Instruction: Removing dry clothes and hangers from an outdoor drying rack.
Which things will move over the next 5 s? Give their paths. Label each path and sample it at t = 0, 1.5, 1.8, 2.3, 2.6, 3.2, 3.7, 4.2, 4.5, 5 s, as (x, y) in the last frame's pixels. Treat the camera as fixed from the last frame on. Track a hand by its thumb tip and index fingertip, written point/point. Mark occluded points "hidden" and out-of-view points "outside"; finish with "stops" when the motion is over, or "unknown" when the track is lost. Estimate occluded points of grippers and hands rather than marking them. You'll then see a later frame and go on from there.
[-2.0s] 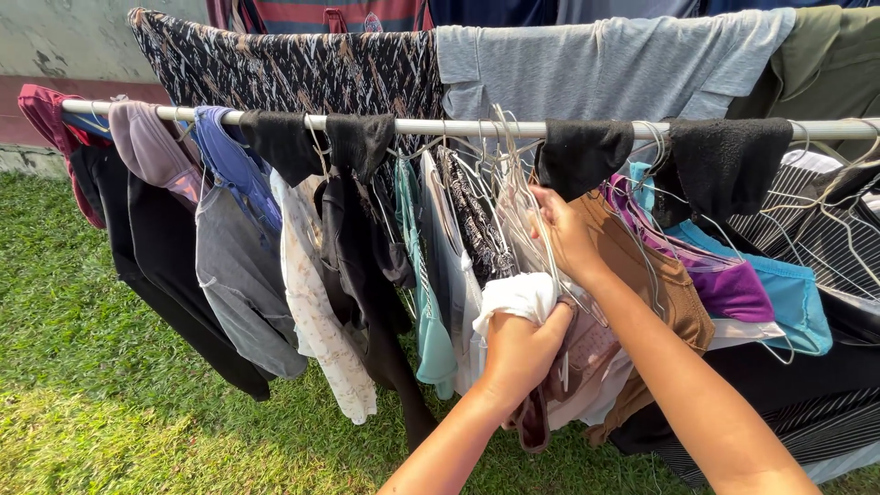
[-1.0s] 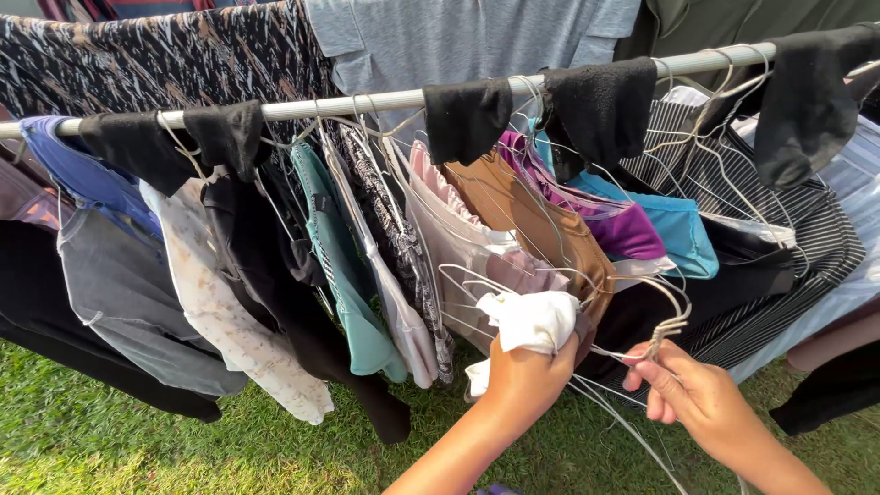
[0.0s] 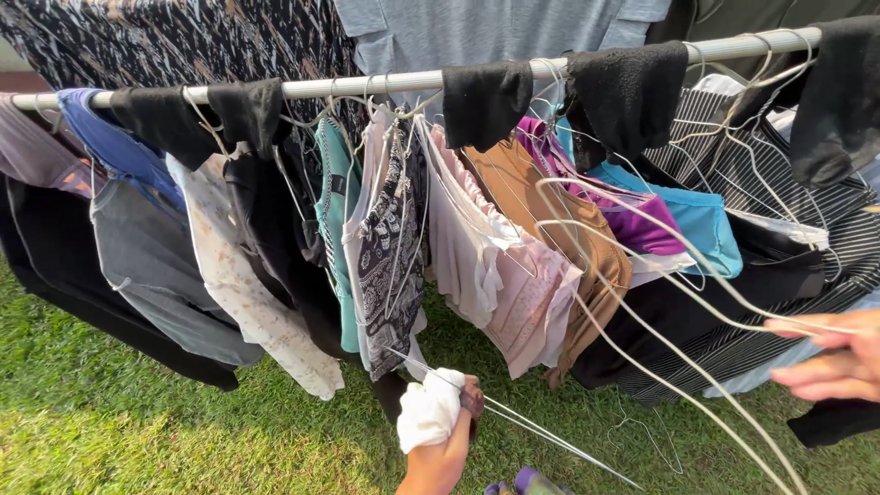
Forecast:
white underwear: (429, 408) (389, 425) (368, 389) (410, 358) (466, 346) (476, 261) (522, 276) (567, 313) (588, 331) (620, 371)
brown underwear: (470, 403) (437, 440) (417, 424) (469, 423) (497, 438) (608, 387) (723, 415) (604, 330) (620, 399) (648, 443)
bunch of wire hangers: (687, 316) (456, 215) (423, 200) stops
white wire hanger: (529, 426) (478, 443) (475, 409) (568, 388) (635, 396) (700, 416) outside outside (777, 468) (798, 470)
left hand: (465, 401)/(470, 380) (428, 451)/(434, 457) (410, 378)/(415, 394) (447, 365)/(456, 338) (521, 356)/(527, 353) (526, 247)/(515, 239) (570, 295)/(570, 287) (614, 330)/(609, 321) (635, 345)/(633, 328) (667, 429)/(650, 403)
right hand: (849, 339)/(808, 342) (441, 152)/(459, 150) (418, 284)/(417, 257) (576, 389)/(554, 354) (656, 420)/(645, 394) (673, 448)/(698, 419) outside outside (782, 463)/(746, 440) (806, 444)/(779, 436)

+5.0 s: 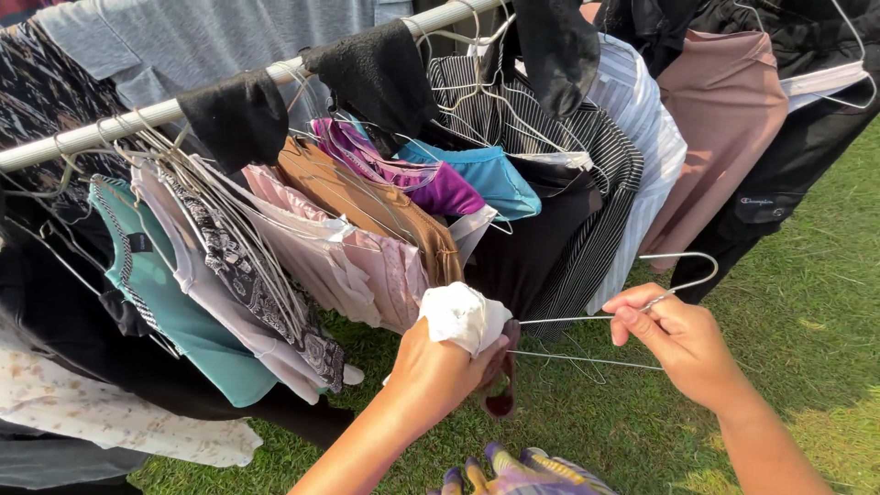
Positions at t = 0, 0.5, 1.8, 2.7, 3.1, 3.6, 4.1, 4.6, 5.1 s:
white underwear: (463, 316) (458, 292) (468, 302) (647, 164) (772, 135) (844, 89) (836, 53) (819, 47) (740, 71)
brown underwear: (502, 368) (521, 341) (637, 309) (814, 233) outside outside outside outside outside
white wire hanger: (619, 337) (630, 272) (618, 280) (824, 177) outside outside outside outside outside
left hand: (513, 350)/(495, 334) (499, 303)/(502, 276) (504, 311)/(510, 292) (691, 182)/(684, 170) (820, 147)/(805, 138) outside/(877, 99) (872, 80)/(860, 68) (832, 62)/(853, 24) (735, 86)/(738, 78)
right hand: (627, 313)/(612, 315) (605, 356)/(607, 360) (767, 277)/(803, 272) outside outside outside outside outside outside

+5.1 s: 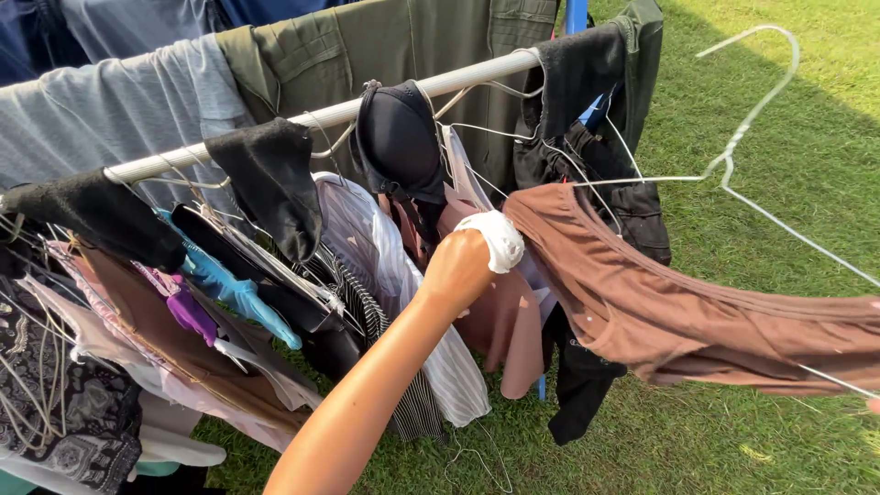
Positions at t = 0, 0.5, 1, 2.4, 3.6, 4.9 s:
white underwear: (495, 241) (474, 287) (443, 373) outside outside outside
brown underwear: (674, 316) (532, 207) (519, 223) hidden hidden hidden
white wire hanger: (722, 206) (517, 147) (490, 158) hidden hidden hidden
left hand: (490, 256)/(493, 248) (500, 300)/(499, 284) (469, 373)/(479, 352) outside outside outside
right hand: (809, 289)/(794, 269) (598, 197)/(606, 189) (554, 222)/(570, 193) outside outside outside

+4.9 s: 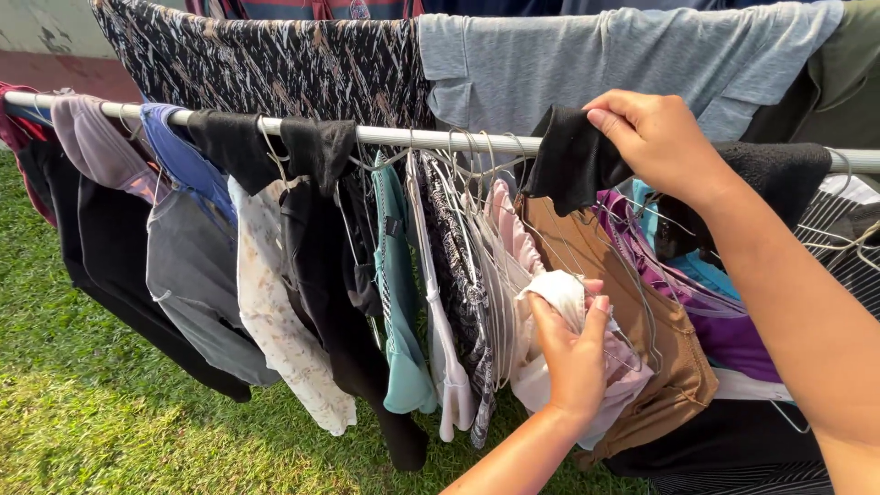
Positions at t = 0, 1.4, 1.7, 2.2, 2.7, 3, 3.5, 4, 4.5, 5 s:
white underwear: (560, 297) outside outside outside outside outside outside (695, 470) (572, 277) (519, 237)
pale underwear on wire hanger: (529, 344) outside outside outside outside outside outside outside (565, 346) (499, 287)
black sock: (573, 158) (566, 177) (566, 177) (566, 177) (566, 177) (566, 177) (566, 177) (579, 156) (582, 35) (582, 35)
left hand: (605, 300)/(580, 285) outside outside outside outside outside (684, 384)/(675, 314) (562, 150)/(530, 163) outside outside/(585, 17)
right hand: (590, 119)/(586, 114) outside outside outside outside outside outside outside (651, 297)/(658, 282) (553, 286)/(589, 255)

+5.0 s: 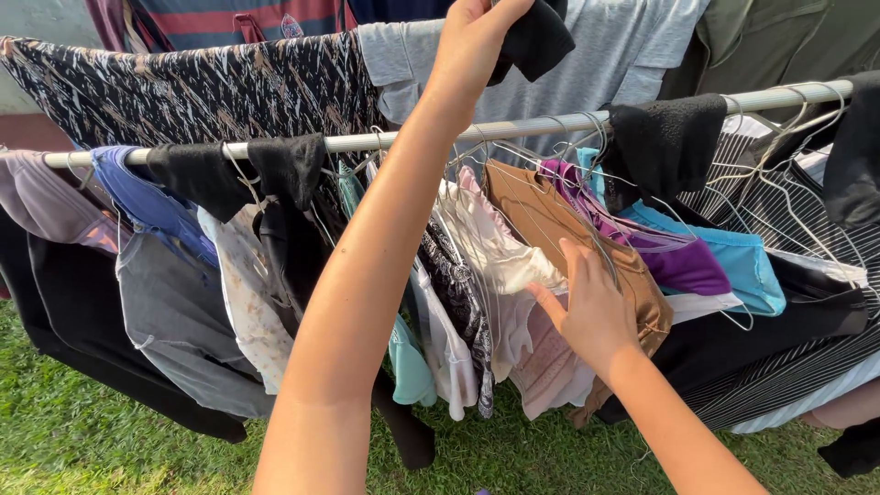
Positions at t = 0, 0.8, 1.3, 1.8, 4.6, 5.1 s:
bunch of wire hangers: (467, 261) (467, 261) (464, 230) (468, 246) (779, 465) (734, 482)
black sock: (529, 37) (512, 122) (522, 150) stops
white wire hanger: hidden hidden hidden hidden (588, 262) (721, 377)
left hand: outside/(528, 19) (497, 133)/(485, 134) (456, 191)/(432, 198) (451, 210)/(449, 218) (594, 193)/(580, 187) (785, 416)/(797, 402)
right hand: (541, 283)/(567, 246) (510, 74)/(512, 64) (503, 85)/(522, 73) (464, 220)/(483, 178) outside unknown

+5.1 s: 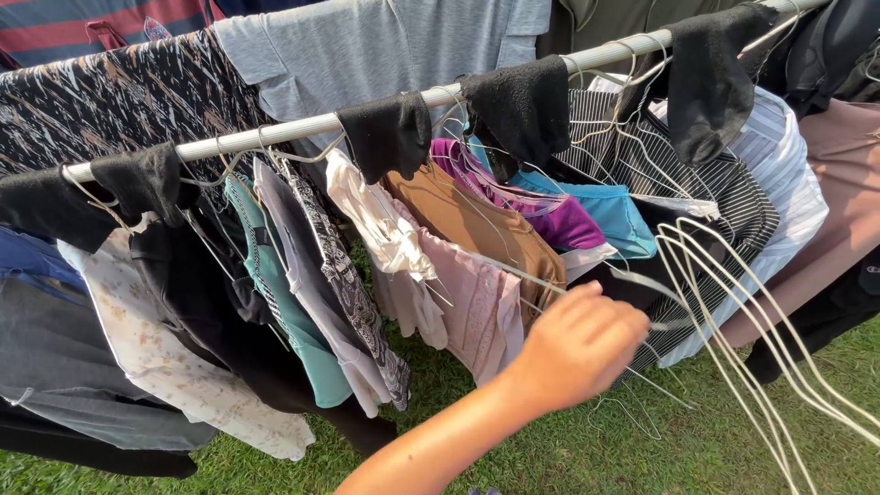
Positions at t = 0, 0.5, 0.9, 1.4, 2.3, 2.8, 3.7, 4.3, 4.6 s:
white underwear: (381, 220) (381, 220) (381, 220) (364, 198) (84, 248) stops
bunch of wire hangers: (631, 403) (570, 433) (451, 456) outside outside outside outside outside outside
pale underwear on wire hanger: (410, 296) (410, 296) (410, 296) (405, 276) hidden hidden hidden hidden hidden
white floral garment on hanger: (179, 351) (179, 351) (179, 351) (179, 351) (197, 346) (124, 358) (90, 361) stops
long black garment on hanger: (227, 323) (227, 323) (227, 323) (227, 323) (227, 323) (227, 323) (188, 342) (183, 351) (204, 335)
left hand: (631, 334)/(634, 318) (656, 466)/(644, 430) (534, 421)/(546, 420) (385, 444)/(408, 437) outside/(118, 487) outside/(135, 485) outside outside/(164, 493) outside/(165, 491)

